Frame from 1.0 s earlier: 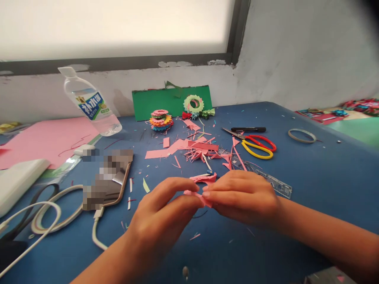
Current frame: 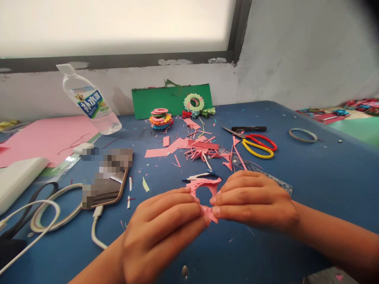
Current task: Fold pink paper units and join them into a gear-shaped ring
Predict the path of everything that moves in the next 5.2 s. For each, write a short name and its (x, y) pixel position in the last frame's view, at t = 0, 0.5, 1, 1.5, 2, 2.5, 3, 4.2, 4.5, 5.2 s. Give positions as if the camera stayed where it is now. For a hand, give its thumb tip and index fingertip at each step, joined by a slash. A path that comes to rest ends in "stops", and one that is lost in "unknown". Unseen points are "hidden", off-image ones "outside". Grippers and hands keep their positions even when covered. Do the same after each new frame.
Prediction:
pink paper gear ring: (204, 196) (206, 194) (204, 198) (204, 194) (202, 192) (202, 192) (199, 188) (188, 174) (191, 173) (191, 173)
left hand: (194, 227)/(209, 221) (198, 221)/(205, 221) (202, 221)/(203, 229) (202, 214)/(202, 225) (200, 216)/(200, 222) (201, 215)/(200, 221) (199, 212)/(199, 217) (185, 196)/(186, 195) (185, 197)/(190, 194) (187, 198)/(192, 196)
right hand: (225, 214)/(214, 214) (221, 217)/(213, 219) (218, 225)/(213, 226) (212, 222)/(213, 224) (211, 219)/(209, 218) (213, 218)/(210, 218) (211, 211)/(205, 211) (214, 167)/(211, 158) (210, 172)/(210, 169) (287, 161)/(270, 188)

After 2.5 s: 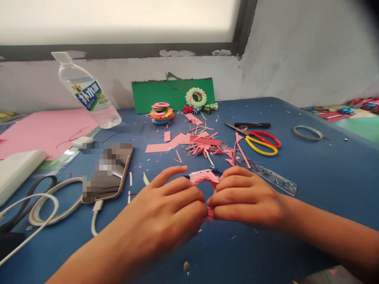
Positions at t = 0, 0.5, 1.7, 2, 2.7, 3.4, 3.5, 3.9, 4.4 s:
pink paper gear ring: (205, 189) (202, 185) (191, 170) (195, 169) (195, 169) (196, 169) (196, 170) (197, 170) (199, 174)
left hand: (205, 212)/(204, 218) (203, 209)/(202, 214) (188, 193)/(189, 191) (188, 194)/(194, 191) (191, 195)/(195, 192) (192, 197)/(196, 193) (192, 197)/(196, 194) (190, 198)/(196, 195) (187, 201)/(198, 195)
right hand: (218, 216)/(214, 215) (215, 208)/(209, 208) (217, 163)/(214, 154) (213, 168)/(213, 165) (309, 157)/(287, 186) (298, 163)/(275, 191) (298, 163)/(274, 191) (291, 165)/(270, 192) (282, 174)/(263, 198)

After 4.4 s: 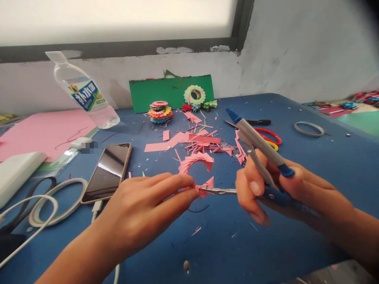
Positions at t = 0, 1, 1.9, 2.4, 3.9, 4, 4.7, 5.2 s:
pink paper gear ring: (197, 173) (194, 170) (193, 169) (194, 170) (199, 175) (199, 175) (200, 175) (207, 197)
blue and silver drawing compass: hidden (260, 163) hidden (267, 180) (220, 181) stops
left hand: (186, 200)/(196, 194) (188, 198)/(195, 191) (186, 197)/(195, 193) (186, 198)/(195, 192) (194, 209)/(204, 202) (194, 209)/(205, 202) (191, 212)/(204, 204) (197, 189)/(202, 185)
right hand: (281, 172)/(261, 196) (277, 147)/(265, 178) (285, 168)/(264, 197) (281, 173)/(263, 200) (209, 194)/(207, 162) (210, 193)/(207, 162) (211, 197)/(210, 162) (213, 185)/(209, 185)

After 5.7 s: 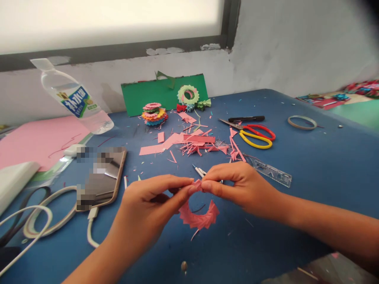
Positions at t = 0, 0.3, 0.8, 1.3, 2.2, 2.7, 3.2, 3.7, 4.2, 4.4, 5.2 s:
pink paper gear ring: (198, 205) (200, 202) (197, 195) (200, 196) (204, 201) (203, 184) (202, 188) (200, 189) (200, 198) (199, 198) (200, 193)
folded pink paper unit: (213, 148) (213, 148) (214, 147) (200, 178) (201, 182) (202, 183) (207, 212) (206, 213) (198, 224) (199, 222) (199, 218)
left hand: (194, 191)/(198, 189) (195, 189)/(198, 192) (195, 180)/(196, 184) (195, 179)/(198, 179) (200, 187)/(204, 180) (192, 193)/(202, 186) (182, 217)/(204, 212) (178, 221)/(202, 213) (194, 217)/(196, 228) (194, 217)/(194, 228) (196, 214)/(199, 222)
right hand: (203, 187)/(201, 196) (211, 163)/(212, 174) (214, 150)/(210, 150) (207, 178)/(204, 176) (200, 189)/(205, 179) (204, 192)/(204, 175) (220, 211)/(206, 208) (221, 207)/(213, 210) (213, 224)/(208, 225) (216, 225)/(207, 223) (211, 217)/(209, 221)

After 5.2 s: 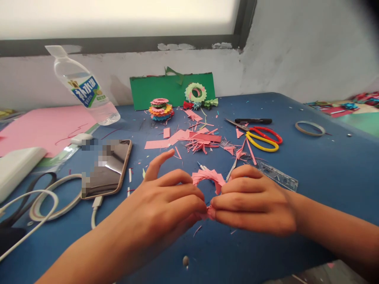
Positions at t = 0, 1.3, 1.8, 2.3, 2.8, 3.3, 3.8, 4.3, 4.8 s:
pink paper gear ring: (208, 189) (208, 197) (210, 203) (194, 186) (192, 191) (203, 195) (211, 200) (211, 195) (211, 196)
folded pink paper unit: (210, 212) (209, 184) (204, 186) hidden hidden hidden hidden hidden hidden
folded pink paper unit: (230, 149) (230, 149) (230, 149) (230, 149) (228, 147) (205, 178) (210, 184) (211, 178) (207, 180)
left hand: (203, 210)/(206, 218) (194, 187)/(205, 181) (204, 190)/(207, 189) (197, 174)/(195, 176) (195, 174)/(195, 174) (201, 183)/(202, 177) (203, 190)/(208, 182) (201, 190)/(204, 180) (202, 190)/(206, 180)
right hand: (220, 213)/(217, 218) (214, 187)/(211, 190) (210, 182)/(209, 190) (226, 150)/(223, 152) (227, 148)/(226, 149) (210, 183)/(205, 171) (211, 190)/(208, 183) (213, 183)/(213, 182) (211, 184)/(210, 183)

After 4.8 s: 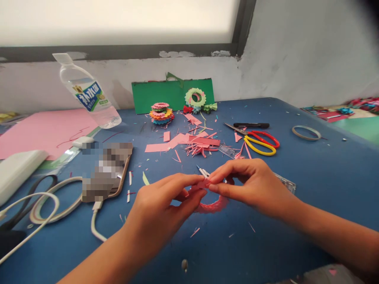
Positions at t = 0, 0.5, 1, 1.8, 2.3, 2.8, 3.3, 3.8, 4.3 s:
pink paper gear ring: (209, 199) (212, 202) (216, 206) (213, 211) (212, 206) (212, 208) (211, 209) (214, 210) (213, 206)
folded pink paper unit: (205, 183) (208, 186) (211, 188) (201, 191) (203, 187) stops
left hand: (201, 193)/(204, 183) (203, 197)/(209, 187) (206, 198)/(211, 188) (198, 198)/(202, 194) (200, 198)/(206, 190) (201, 199)/(206, 188) (200, 199)/(206, 191) (201, 199)/(206, 193) (202, 195)/(206, 185)
right hand: (210, 187)/(209, 186) (209, 190)/(214, 186) (214, 195)/(218, 190) (206, 197)/(210, 197) (207, 193)/(210, 192) (203, 192)/(209, 185) (204, 193)/(211, 187) (204, 192)/(211, 187) (206, 187)/(217, 189)

